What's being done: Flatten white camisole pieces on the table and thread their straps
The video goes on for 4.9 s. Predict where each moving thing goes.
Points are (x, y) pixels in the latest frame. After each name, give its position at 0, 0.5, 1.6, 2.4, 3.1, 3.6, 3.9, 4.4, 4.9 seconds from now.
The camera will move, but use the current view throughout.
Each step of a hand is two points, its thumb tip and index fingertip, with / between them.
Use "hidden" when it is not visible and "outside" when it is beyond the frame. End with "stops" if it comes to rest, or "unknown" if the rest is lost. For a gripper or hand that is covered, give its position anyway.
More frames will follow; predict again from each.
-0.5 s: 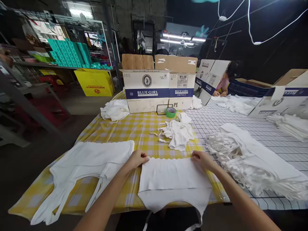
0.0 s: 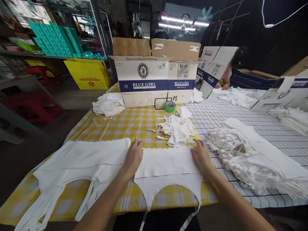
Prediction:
left hand: (145, 150)/(147, 142) (148, 183)/(154, 169) (191, 190)/(195, 175) (191, 187)/(195, 173) (237, 202)/(241, 215) (193, 180)/(195, 175) (186, 172)/(187, 172) (186, 167)/(186, 168) (187, 167)/(186, 169)
right hand: (193, 149)/(192, 140) (197, 161)/(194, 150) outside/(212, 225) outside (247, 207)/(243, 195) (217, 185)/(211, 184) (199, 175)/(195, 175) (195, 169)/(190, 168) (195, 168)/(190, 168)

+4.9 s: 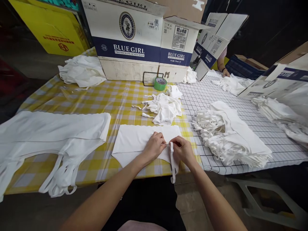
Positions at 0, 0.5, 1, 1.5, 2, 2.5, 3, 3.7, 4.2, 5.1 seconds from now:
white camisole: (144, 142) (145, 142) (144, 142) (144, 142) (146, 142) (150, 144) (147, 147) (146, 151) (144, 153) (144, 148)
left hand: (168, 144)/(167, 146) (168, 144)/(167, 146) (168, 144)/(167, 147) (166, 145)/(166, 148) (163, 157)/(169, 148) (135, 151)/(142, 142) (124, 169)/(132, 158) outside outside (112, 206)/outside
right hand: (175, 145)/(171, 145) (175, 145)/(171, 145) (174, 144)/(170, 145) (171, 145)/(167, 145) (185, 173)/(179, 164) (140, 196)/(141, 182) (128, 223)/outside (129, 203)/(126, 203) (122, 229)/(111, 223) (118, 220)/(111, 202)

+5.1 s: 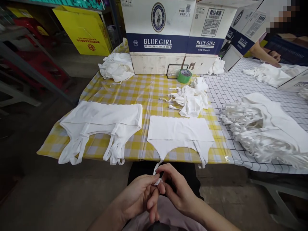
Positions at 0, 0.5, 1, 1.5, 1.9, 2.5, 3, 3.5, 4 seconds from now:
white camisole: (180, 133) (179, 131) (178, 130) (176, 131) (175, 128) (173, 127) (176, 130) (189, 126) (200, 125)
left hand: (158, 174)/(164, 193) (157, 165)/(161, 180) (162, 157)/(162, 167) (169, 140)/(169, 139) (168, 135)/(169, 137) (170, 134)/(168, 137) (162, 139)/(166, 140) (153, 121)/(152, 117) (154, 119)/(153, 119)
right hand: (166, 184)/(159, 170) (164, 167)/(162, 171) (168, 165)/(161, 161) (174, 135)/(173, 137) (173, 133)/(172, 135) (173, 133)/(170, 136) (177, 171)/(176, 160) (204, 138)/(203, 133) (204, 120)/(208, 122)

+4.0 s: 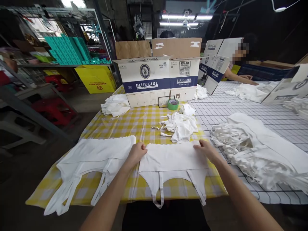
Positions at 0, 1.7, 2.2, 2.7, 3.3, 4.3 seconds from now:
white camisole: (173, 160) (105, 160) (107, 155) (112, 150) (96, 154) (96, 154)
white camisole: (181, 126) (181, 126) (181, 126) (178, 125) (185, 136) (84, 138)
left hand: (147, 150)/(145, 150) (70, 147)/(70, 153) (75, 146)/(74, 150) (112, 141)/(112, 138) (183, 139)/(184, 139) (36, 88)/(63, 90)
right hand: (195, 145)/(198, 148) (129, 145)/(131, 147) (131, 140)/(130, 141) (174, 134)/(175, 131) (187, 123)/(185, 129) (173, 140)/(171, 126)

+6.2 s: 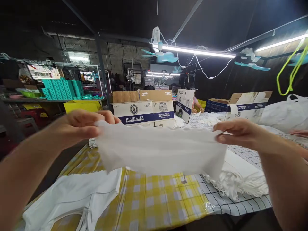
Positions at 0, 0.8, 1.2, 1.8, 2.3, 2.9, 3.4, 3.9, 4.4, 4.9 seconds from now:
white camisole: (161, 150) (155, 195) (155, 185) (156, 185) (155, 184) (157, 180) (157, 176) (156, 180) stops
left hand: (99, 129)/(100, 133) (133, 180)/(129, 183) (133, 174)/(135, 170) (134, 182)/(134, 173) (132, 175)/(131, 176) (150, 179)/(152, 168) (162, 184)/(163, 171) (178, 195)/(179, 180) unknown
right hand: (221, 138)/(221, 138) (175, 174)/(176, 176) (175, 166)/(172, 165) (183, 170)/(182, 166) (178, 164)/(179, 165) (172, 168)/(171, 161) (192, 222)/outside outside outside outside

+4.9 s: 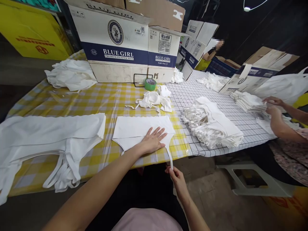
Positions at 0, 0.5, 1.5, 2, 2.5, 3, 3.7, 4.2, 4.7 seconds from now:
right hand: (171, 169)/(167, 172) (193, 196)/(185, 190) (176, 163)/(176, 160) (172, 144)/(168, 146) (166, 128)/(165, 129) (160, 129)/(158, 129) (160, 129)/(159, 130) (162, 129)/(160, 132) (167, 142)/(166, 143)

